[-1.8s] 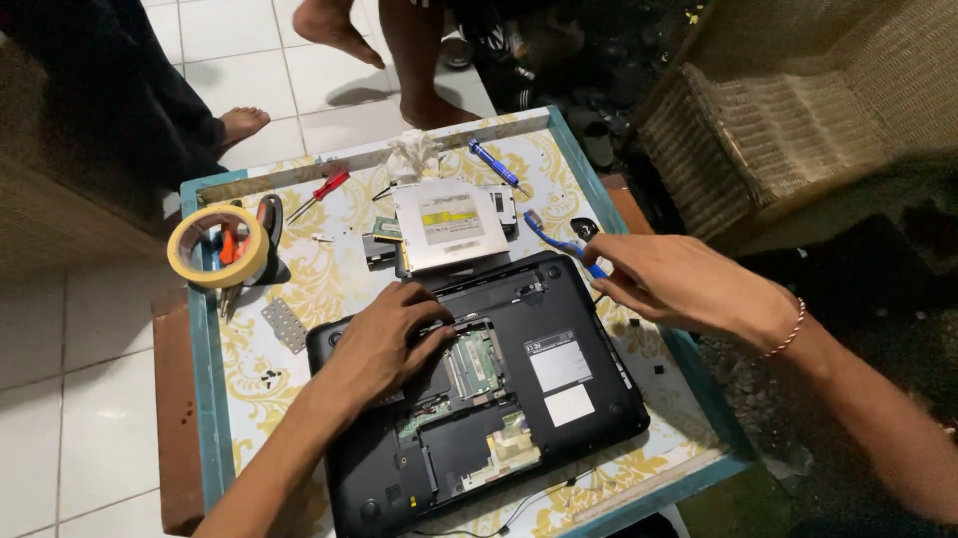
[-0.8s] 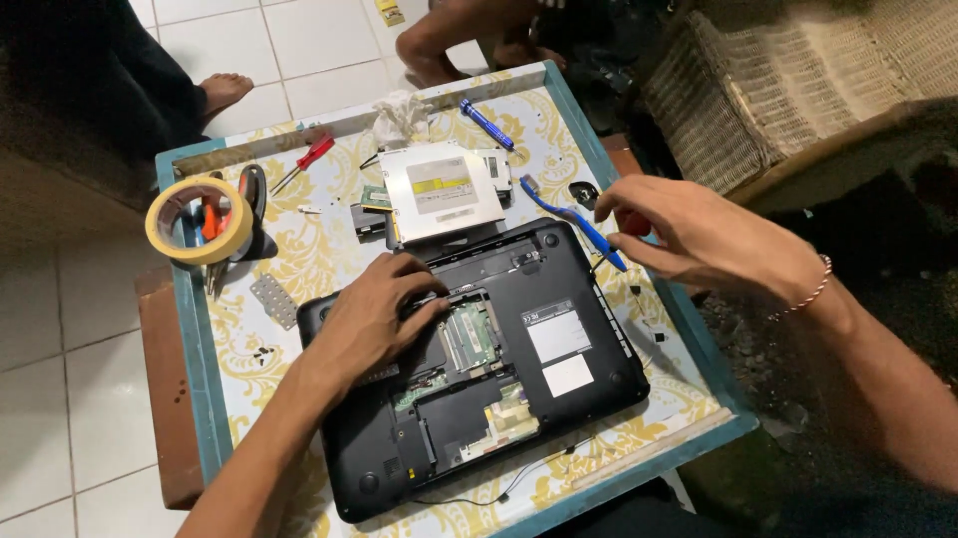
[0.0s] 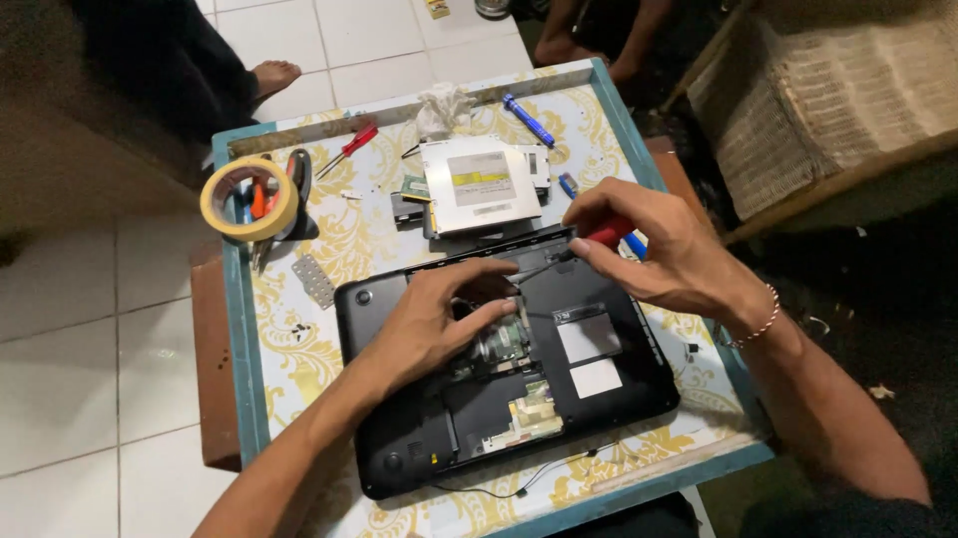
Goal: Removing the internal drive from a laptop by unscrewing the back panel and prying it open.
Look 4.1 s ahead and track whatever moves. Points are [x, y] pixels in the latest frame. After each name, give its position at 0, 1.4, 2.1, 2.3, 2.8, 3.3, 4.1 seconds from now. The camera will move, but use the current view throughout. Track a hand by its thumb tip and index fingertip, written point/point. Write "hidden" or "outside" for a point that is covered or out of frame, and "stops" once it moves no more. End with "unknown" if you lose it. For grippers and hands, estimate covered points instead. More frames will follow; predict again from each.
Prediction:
large red-handled screwdriver: [584, 245] [585, 224] [569, 204] [575, 206] [584, 196] [584, 195] [598, 184]
black laptop bottom cover: [506, 359] [506, 359] [506, 359] [506, 359] [509, 346] [500, 345] [499, 337]
left hand: [514, 304]/[521, 269] [293, 323]/[301, 307] [430, 268]/[424, 263] [432, 260]/[407, 268] [429, 256]/[430, 274] [415, 259]/[425, 258] [426, 247]/[413, 254]
right hand: [575, 246]/[570, 222] [565, 223]/[567, 203] [576, 203]/[580, 187] [587, 195]/[594, 190] [591, 187]/[600, 184] [596, 184]/[603, 182] [611, 170]/[621, 166]

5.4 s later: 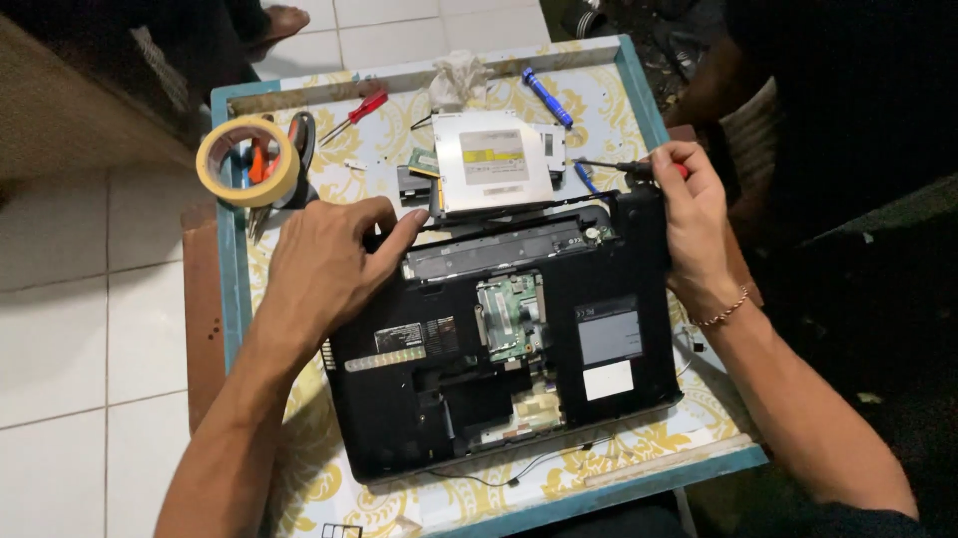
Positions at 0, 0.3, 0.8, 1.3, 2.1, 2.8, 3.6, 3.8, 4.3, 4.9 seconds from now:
large red-handled screwdriver: [636, 167] [633, 172] [638, 171] [654, 167] [680, 177] [620, 173] [745, 147] [819, 232] [710, 399] [690, 393]
left hand: [420, 217]/[386, 247] [426, 220]/[389, 259] [375, 263]/[359, 269] [330, 371]/[328, 391] [320, 389]/[313, 410] [344, 298]/[314, 321] [439, 238]/[430, 239] [436, 238]/[426, 239] [438, 234]/[427, 236] [436, 234]/[419, 240]
right hand: [662, 148]/[657, 154] [655, 154]/[652, 159] [664, 152]/[665, 154] [682, 153]/[681, 153] [716, 160]/[714, 162] [636, 163]/[633, 166] [780, 109]/[792, 111] [838, 185]/[862, 143] [667, 401]/[671, 412] [654, 399]/[658, 388]

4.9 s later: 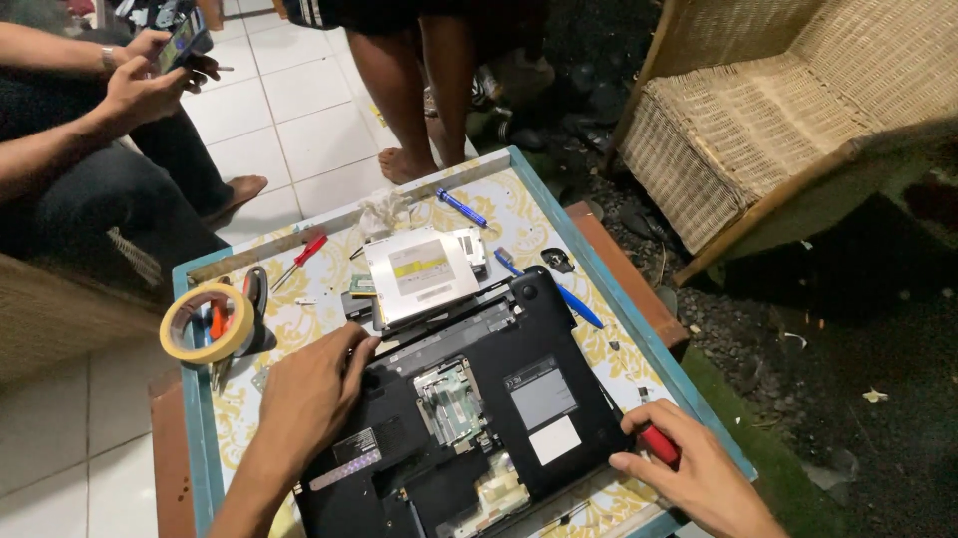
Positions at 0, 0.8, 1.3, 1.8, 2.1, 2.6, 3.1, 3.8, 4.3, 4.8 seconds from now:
large red-handled screwdriver: [647, 433] [646, 439] [653, 446] [652, 451] [649, 455] [657, 453] [657, 457] [654, 457] [652, 457] [661, 461]
black laptop bottom cover: [455, 417] [457, 421] [460, 429] [455, 422] [455, 419] [479, 420] [473, 420] [452, 426] [448, 430] [450, 453]
left hand: [376, 342]/[365, 350] [379, 344]/[360, 352] [377, 343]/[362, 351] [379, 338]/[362, 347] [378, 339]/[364, 347] [324, 356]/[304, 333] [342, 471]/[316, 480] outside/[285, 506] outside/[302, 495] outside
right hand: [615, 447]/[620, 436] [605, 462]/[635, 447] [611, 464]/[641, 450] [612, 471]/[639, 458] [610, 476]/[634, 459] [617, 476]/[645, 460] [618, 483]/[637, 455] [610, 476]/[635, 462] [610, 475]/[636, 467] [613, 480]/[658, 469]

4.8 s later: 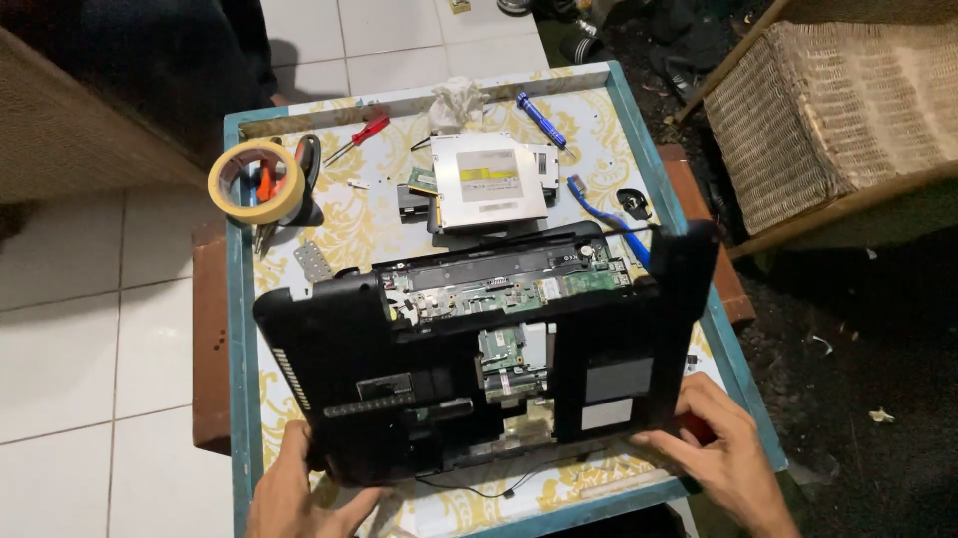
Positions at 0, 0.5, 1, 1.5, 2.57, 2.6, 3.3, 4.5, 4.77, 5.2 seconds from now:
large red-handled screwdriver: [695, 429] [699, 421] [721, 413] hidden [618, 107] [616, 108] [633, 119] hidden hidden hidden
black laptop bottom cover: [482, 371] [481, 361] [502, 348] [513, 156] [483, 156] [483, 155] [483, 163] [472, 162] stops
left hand: [391, 485]/[331, 448] [395, 495]/[335, 404] [396, 478]/[352, 391] [347, 327]/[325, 255] [319, 160]/[355, 113] [325, 156]/[357, 117] [308, 171]/[352, 121] [494, 325]/[473, 255] [496, 331]/[470, 253] [511, 326]/[477, 250]
right hand: [638, 434]/[689, 436] [645, 428]/[662, 417] [675, 416]/[675, 405] [698, 246]/[707, 236] [590, 114]/[584, 82] [588, 117]/[584, 83] [613, 104]/[615, 91] [533, 316]/[541, 280] [540, 319]/[543, 290] [549, 313]/[545, 289]

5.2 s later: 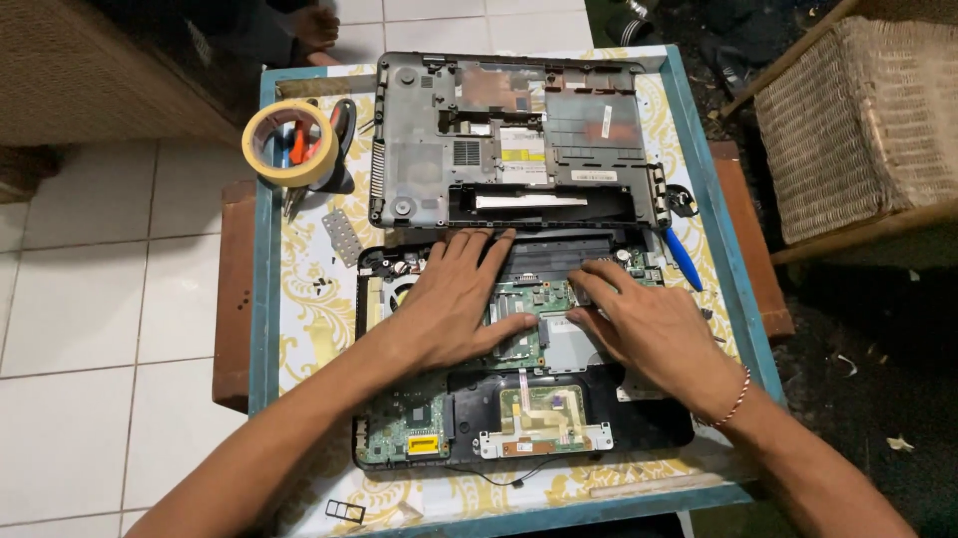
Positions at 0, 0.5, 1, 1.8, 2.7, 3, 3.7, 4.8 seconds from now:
large red-handled screwdriver: hidden hidden hidden [629, 279] [638, 278] [633, 285] [628, 306] hidden
laptop body with green motherboard: [522, 348] [522, 364] [527, 379] stops
left hand: [537, 319]/[508, 237] [531, 332]/[507, 258] [495, 280]/[501, 270] [492, 283]/[502, 268] [555, 348]/[567, 310] [550, 340]/[562, 309] [546, 333]/[558, 310] [547, 326]/[556, 309]
right hand: [576, 309]/[574, 284] [587, 332]/[590, 307] [596, 347]/[600, 323] [611, 288]/[608, 271] [642, 261]/[649, 252] [633, 270]/[634, 252] [622, 301]/[594, 288] [577, 326]/[576, 308]

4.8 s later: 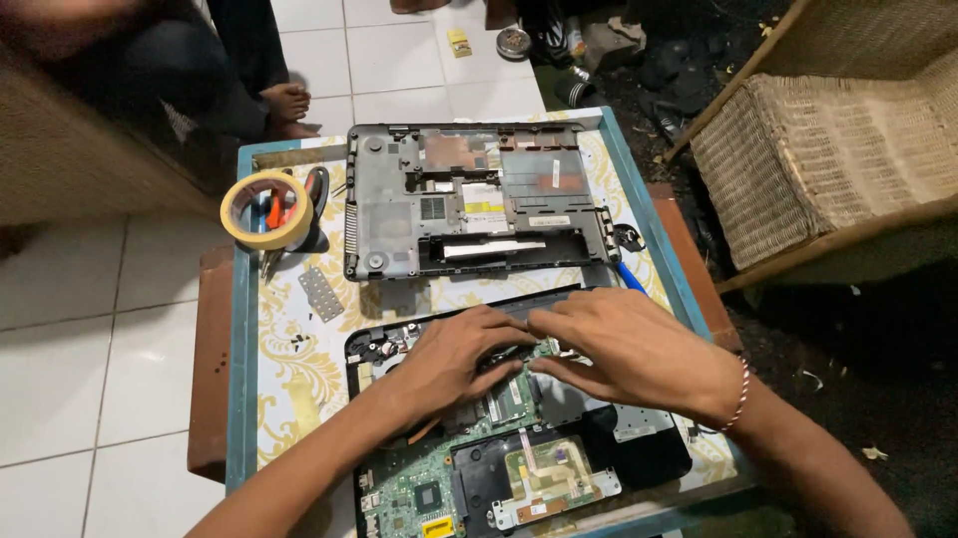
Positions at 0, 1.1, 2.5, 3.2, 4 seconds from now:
large red-handled screwdriver: hidden [566, 325] [575, 327] [584, 324] [591, 270]
left hand: [518, 362]/[526, 345] [521, 358]/[524, 342] [500, 355]/[555, 337] [515, 364]/[555, 336] [494, 325]/[493, 324]
right hand: [543, 358]/[540, 341] [555, 342]/[554, 322] [563, 342]/[546, 313] [569, 344]/[561, 316] [596, 255]/[603, 240]

